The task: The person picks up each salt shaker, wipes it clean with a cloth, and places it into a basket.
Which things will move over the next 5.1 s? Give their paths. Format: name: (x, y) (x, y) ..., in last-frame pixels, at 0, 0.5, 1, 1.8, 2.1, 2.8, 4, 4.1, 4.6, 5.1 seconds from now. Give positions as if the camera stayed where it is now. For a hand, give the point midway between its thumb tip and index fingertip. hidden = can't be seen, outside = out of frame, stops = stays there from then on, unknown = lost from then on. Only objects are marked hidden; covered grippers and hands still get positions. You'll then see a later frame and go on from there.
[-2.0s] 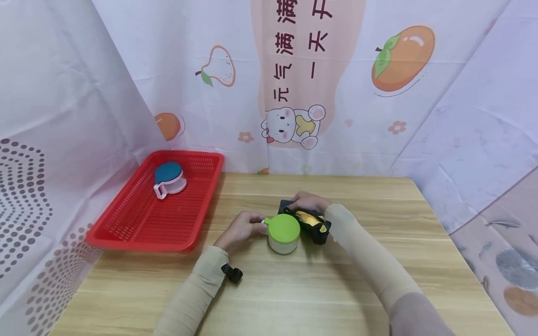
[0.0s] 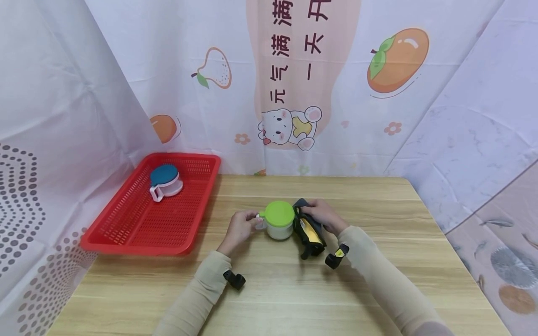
gray and yellow cloth: (308, 231) (305, 233) (303, 235) (295, 242) (292, 244) (279, 249) (293, 254) (299, 252) (309, 243) (316, 230)
right hand: (300, 213) (299, 216) (298, 219) (296, 224) (295, 226) (285, 232) (286, 235) (288, 234) (298, 232) (305, 216)

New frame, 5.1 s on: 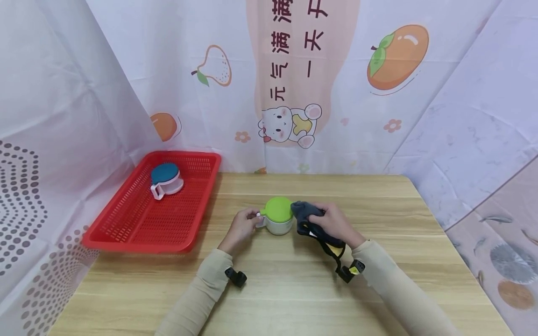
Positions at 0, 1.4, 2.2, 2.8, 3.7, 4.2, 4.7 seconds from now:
salt shaker with green lid: (279, 215) (280, 215) (281, 218) (280, 219) (279, 220) (281, 229) (281, 232)
gray and yellow cloth: (316, 227) (314, 210) (303, 208) (302, 213) (303, 213) (296, 211) (293, 209)
right hand: (305, 214) (304, 202) (294, 201) (288, 210) (286, 214) (276, 215) (270, 211)

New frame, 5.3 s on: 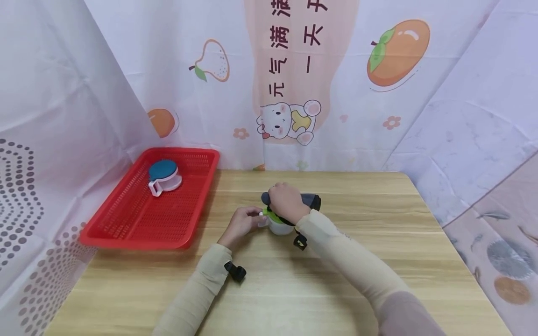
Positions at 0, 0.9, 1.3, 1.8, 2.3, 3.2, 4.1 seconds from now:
gray and yellow cloth: (293, 203) (298, 205) (301, 206) (304, 209) (305, 212) (308, 214) (307, 216)
right hand: (271, 203) (282, 200) (287, 202) (288, 204) (291, 206) (291, 213) (288, 218)

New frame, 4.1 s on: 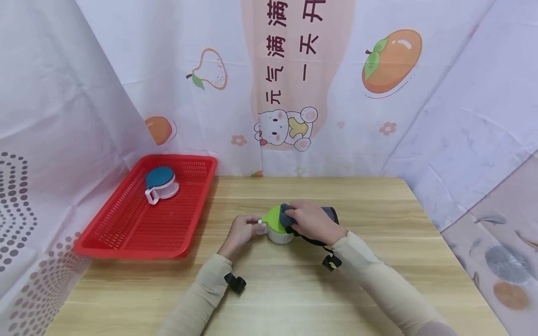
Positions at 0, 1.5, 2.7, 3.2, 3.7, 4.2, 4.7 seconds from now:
salt shaker with green lid: (278, 226) (275, 228) (278, 237) (279, 235) (280, 229) (280, 226) (279, 225)
gray and yellow cloth: (305, 222) (301, 222) (289, 220) (288, 213) (292, 211) (298, 214) (303, 217)
right hand: (286, 224) (280, 226) (267, 220) (268, 212) (272, 207) (282, 209) (287, 216)

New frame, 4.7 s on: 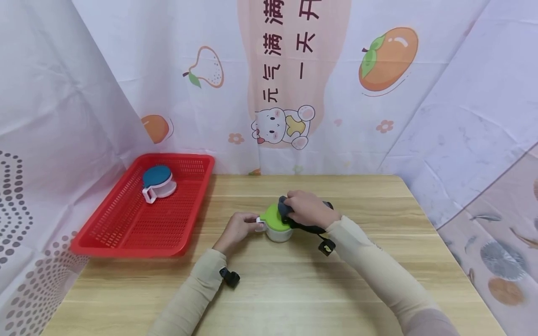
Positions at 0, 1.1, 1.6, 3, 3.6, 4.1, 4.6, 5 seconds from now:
salt shaker with green lid: (277, 223) (274, 230) (276, 237) (279, 223) stops
gray and yellow cloth: (300, 216) (297, 224) (286, 220) (307, 222) (311, 225) (316, 226) (322, 228) (324, 228)
right hand: (284, 214) (275, 225) (266, 221) (291, 212) (297, 213) (303, 215) (308, 217) (311, 218)

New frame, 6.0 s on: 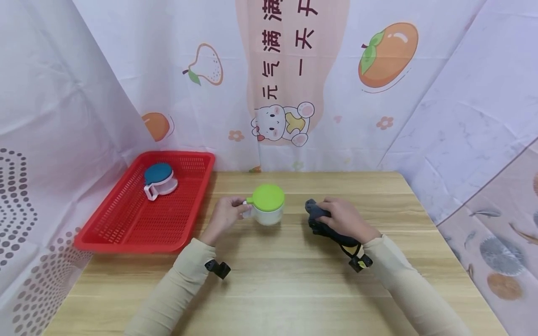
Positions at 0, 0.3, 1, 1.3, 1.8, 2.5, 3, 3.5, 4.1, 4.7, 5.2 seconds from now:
salt shaker with green lid: (268, 203) (263, 196) (248, 180) (237, 172) (221, 163) (199, 157) (186, 154) (183, 158) (185, 166) (188, 171) (186, 176)
gray and yellow cloth: (327, 225) (330, 226) (338, 226) (342, 227) (348, 227) (356, 229) (362, 233) (362, 234) (361, 235) (355, 240) (355, 243)
left hand: (248, 205) (242, 198) (227, 183) (214, 175) (199, 167) (177, 160) (165, 157) (163, 162) (166, 170) (172, 175) (169, 180)
right hand: (315, 215) (318, 215) (326, 216) (330, 217) (338, 217) (344, 218) (350, 220) (350, 222) (349, 224) (345, 231) (342, 235)

